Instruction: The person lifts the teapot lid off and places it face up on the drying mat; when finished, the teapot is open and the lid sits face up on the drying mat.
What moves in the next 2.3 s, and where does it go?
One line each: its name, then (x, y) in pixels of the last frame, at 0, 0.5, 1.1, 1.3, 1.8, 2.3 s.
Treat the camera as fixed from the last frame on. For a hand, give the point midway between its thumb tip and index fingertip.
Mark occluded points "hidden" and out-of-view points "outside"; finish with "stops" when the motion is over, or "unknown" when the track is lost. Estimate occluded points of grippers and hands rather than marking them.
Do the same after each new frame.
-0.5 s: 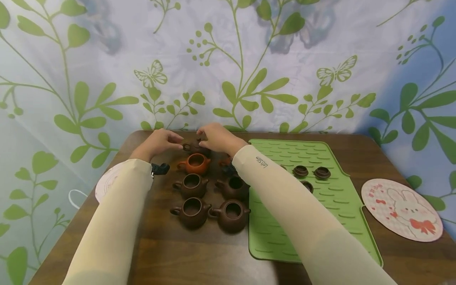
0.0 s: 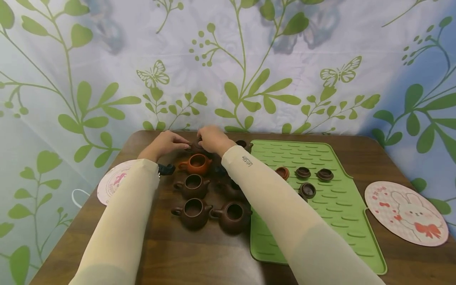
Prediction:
dark brown teapot lid: (200, 142) (200, 143) (199, 138) (199, 136) (202, 132) (224, 127)
right hand: (201, 141) (201, 141) (198, 134) (199, 132) (206, 128) (226, 116)

